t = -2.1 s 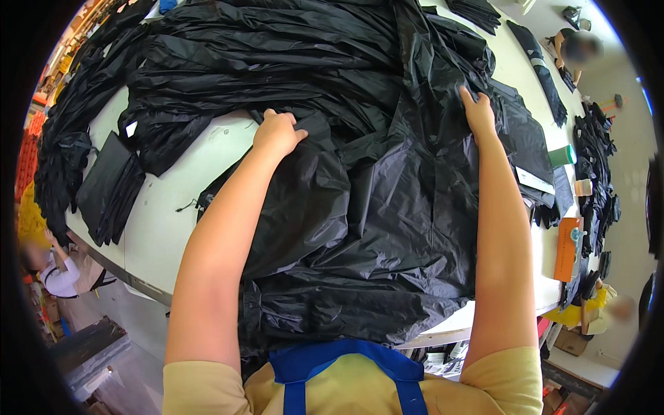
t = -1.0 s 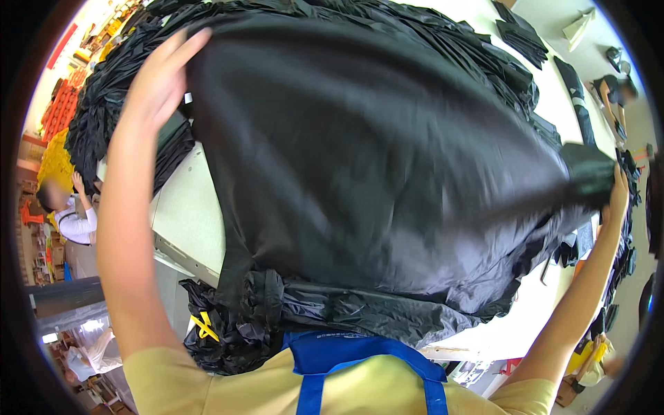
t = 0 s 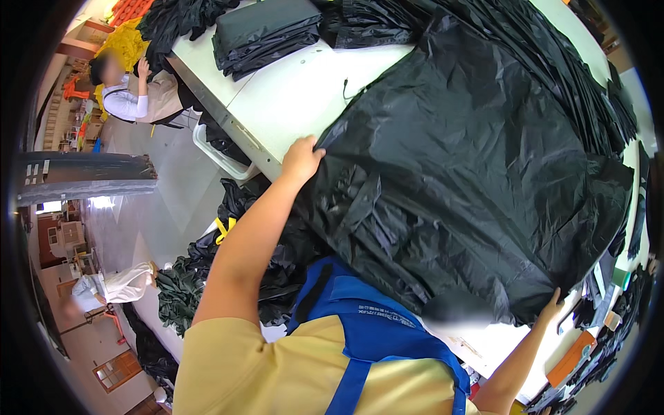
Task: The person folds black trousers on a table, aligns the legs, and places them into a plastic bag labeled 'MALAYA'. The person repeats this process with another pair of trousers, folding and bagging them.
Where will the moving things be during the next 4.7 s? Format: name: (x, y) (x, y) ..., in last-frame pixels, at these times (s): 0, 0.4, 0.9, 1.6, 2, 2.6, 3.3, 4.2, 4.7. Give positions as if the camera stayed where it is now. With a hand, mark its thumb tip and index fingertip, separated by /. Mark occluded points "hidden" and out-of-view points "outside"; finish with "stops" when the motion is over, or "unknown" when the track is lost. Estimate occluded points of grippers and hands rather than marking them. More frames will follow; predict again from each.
black rain jacket: (462, 182) (466, 183) (482, 202) (498, 222) (540, 262) (540, 262) (533, 258) (542, 271) (554, 279)
small thread snips: (550, 319) (550, 319) (550, 319) (550, 319) (539, 312) (494, 341) (496, 340) (515, 348) (525, 383)
left hand: (320, 153)/(312, 142) (354, 200)/(345, 190) (395, 200)/(388, 176) (412, 267)/(427, 255) (451, 282)/(462, 270) (493, 301)/(494, 294) (488, 297)/(487, 291) (459, 287)/(478, 265) (472, 281)/(482, 276)
right hand: (555, 288)/(558, 299) (433, 252)/(436, 241) (425, 275)/(432, 243) (462, 293)/(469, 270) (533, 326)/(546, 325) (486, 331)/(503, 325) (482, 340)/(498, 326) (512, 336)/(516, 345) (479, 307)/(487, 302)

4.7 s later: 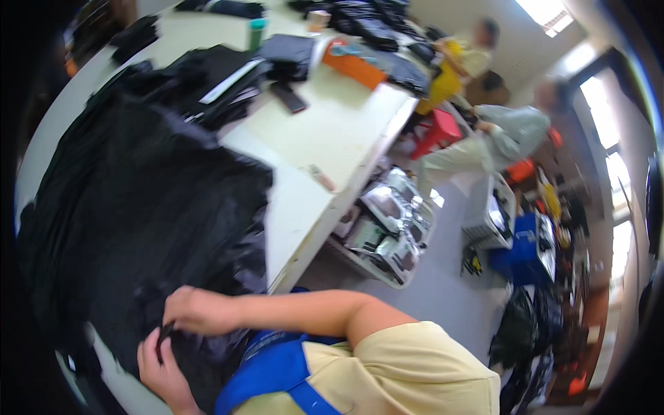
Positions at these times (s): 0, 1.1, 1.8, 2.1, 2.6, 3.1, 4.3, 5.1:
black rain jacket: (166, 223) (125, 299) (127, 298) (122, 302) (135, 285) (129, 305) (159, 291) (162, 290)
small thread snips: (323, 178) (328, 174) (171, 325) (200, 240) (308, 184) stops
left hand: (163, 340)/(159, 330) (161, 338)/(169, 334) (164, 337)/(174, 330) (168, 345)/(172, 338) (197, 370)/(194, 371) (191, 370)/(182, 363) (173, 401)/(178, 399) outside/(199, 414)
right hand: (183, 327)/(176, 322) (337, 184)/(344, 174) (197, 314)/(179, 297) (229, 225)/(218, 220) (214, 239)/(206, 262) (185, 324)/(177, 318) (252, 288)/(230, 274) (286, 293)/(278, 289)

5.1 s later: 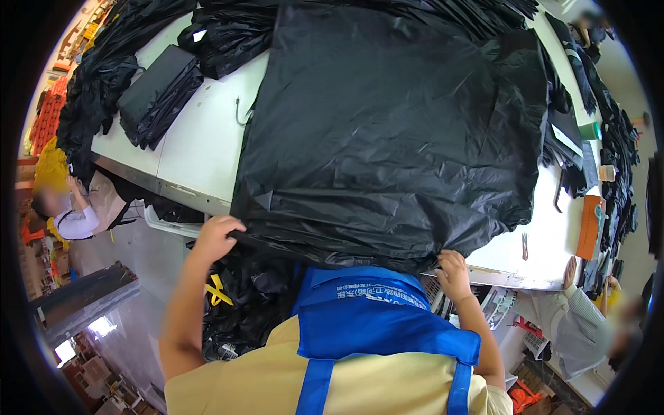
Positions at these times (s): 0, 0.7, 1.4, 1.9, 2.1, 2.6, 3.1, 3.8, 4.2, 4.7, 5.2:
black rain jacket: (389, 145) (395, 147) (413, 148) (408, 137) (411, 135) (416, 151) (427, 147) (407, 136) (404, 125) (425, 140) (441, 152)
left hand: (229, 239)/(238, 227) (241, 187)/(231, 171) (402, 167)/(406, 135) (459, 147)/(460, 121) (449, 144)/(452, 125) (441, 102)/(431, 92) (466, 87)/(454, 89) (320, 114)/(305, 102) (378, 152)/(373, 108) (435, 196)/(452, 157) (435, 184)/(437, 184)
right hand: (440, 272)/(441, 263) (477, 172)/(481, 172) (544, 74)/(541, 88) (458, 73)/(456, 63) (443, 157)/(439, 113) (514, 171)/(513, 154) (512, 193)/(512, 190) (393, 158)/(396, 130) (418, 184)/(415, 134) (439, 217)/(433, 185) (455, 192)/(450, 192)

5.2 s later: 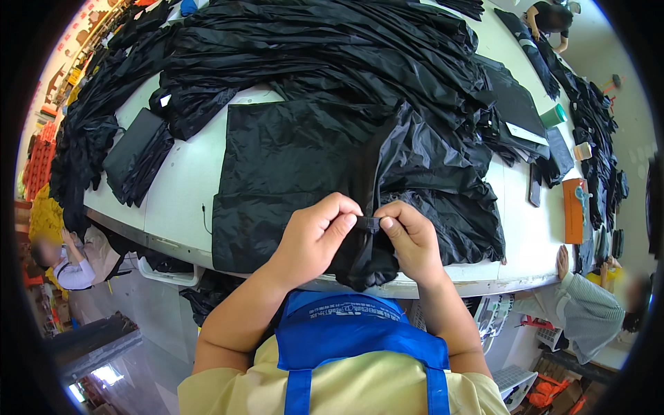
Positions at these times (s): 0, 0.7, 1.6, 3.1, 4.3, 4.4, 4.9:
black rain jacket: (358, 187) (367, 192) (353, 186) (335, 162) (347, 232) (358, 236) (367, 235)
left hand: (353, 217)/(356, 217) (354, 259)/(369, 269) (237, 164)/(242, 156) (249, 106)/(249, 113) (244, 234)/(244, 215) (274, 243)/(271, 210) (276, 240)/(274, 209)
right hand: (380, 221)/(375, 221) (395, 266)/(409, 260) (437, 186)/(450, 166) (437, 132)/(442, 137) (411, 286)/(410, 280) (414, 282)/(412, 262) (484, 225)/(481, 220)

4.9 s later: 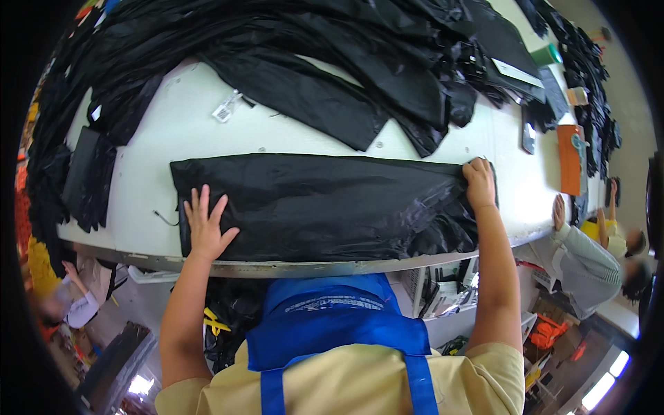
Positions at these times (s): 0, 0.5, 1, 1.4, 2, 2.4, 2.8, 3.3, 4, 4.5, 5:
black rain jacket: (332, 207) (309, 209) (292, 215) (352, 199) (381, 199) (373, 212) (361, 218) (370, 207) (374, 202) (367, 201) (304, 216)
folded black trousers: (553, 95) (553, 95) (553, 95) (553, 95) (553, 95) (553, 95) (546, 99) (550, 138) (537, 190) (532, 211) (455, 168)
left hand: (236, 228)/(225, 197) (216, 230)/(209, 208) (192, 240)/(193, 208) (366, 241)/(354, 197) (328, 219)/(328, 184) (313, 220)/(304, 190) (305, 227)/(293, 202) (312, 217)/(303, 189) (311, 212)/(303, 182) (323, 211)/(325, 181) (230, 196)/(256, 175)
right hand: (472, 177)/(467, 172) (344, 226)/(349, 195) (260, 204)/(278, 176) (377, 187)/(379, 175) (369, 214)/(368, 186) (533, 112)/(556, 102) (542, 122)/(552, 110) (566, 164)/(576, 154) (512, 229)/(529, 207) (534, 253)/(546, 240) (516, 258)/(515, 247)

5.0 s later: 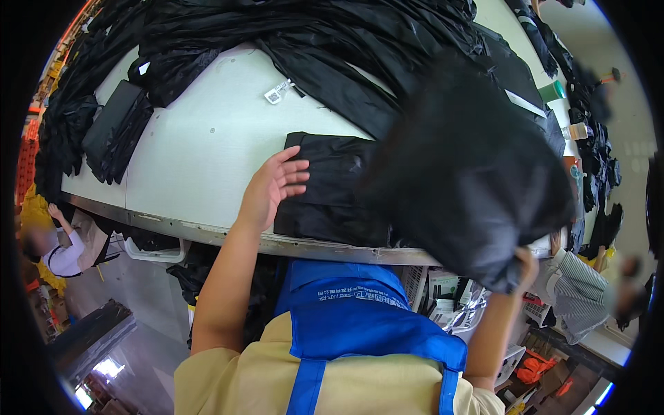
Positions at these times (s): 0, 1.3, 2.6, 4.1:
black rain jacket: (337, 192) (439, 175) (380, 207) (345, 196)
folded black trousers: (467, 171) (384, 210) hidden hidden
left hand: (276, 159)/(297, 151) (394, 230)/(418, 203) (321, 205)/(336, 196) (298, 243)/(327, 230)
right hand: (518, 252)/(517, 242) (482, 161)/(497, 144) (330, 262)/(330, 231) (455, 215)/(464, 204)

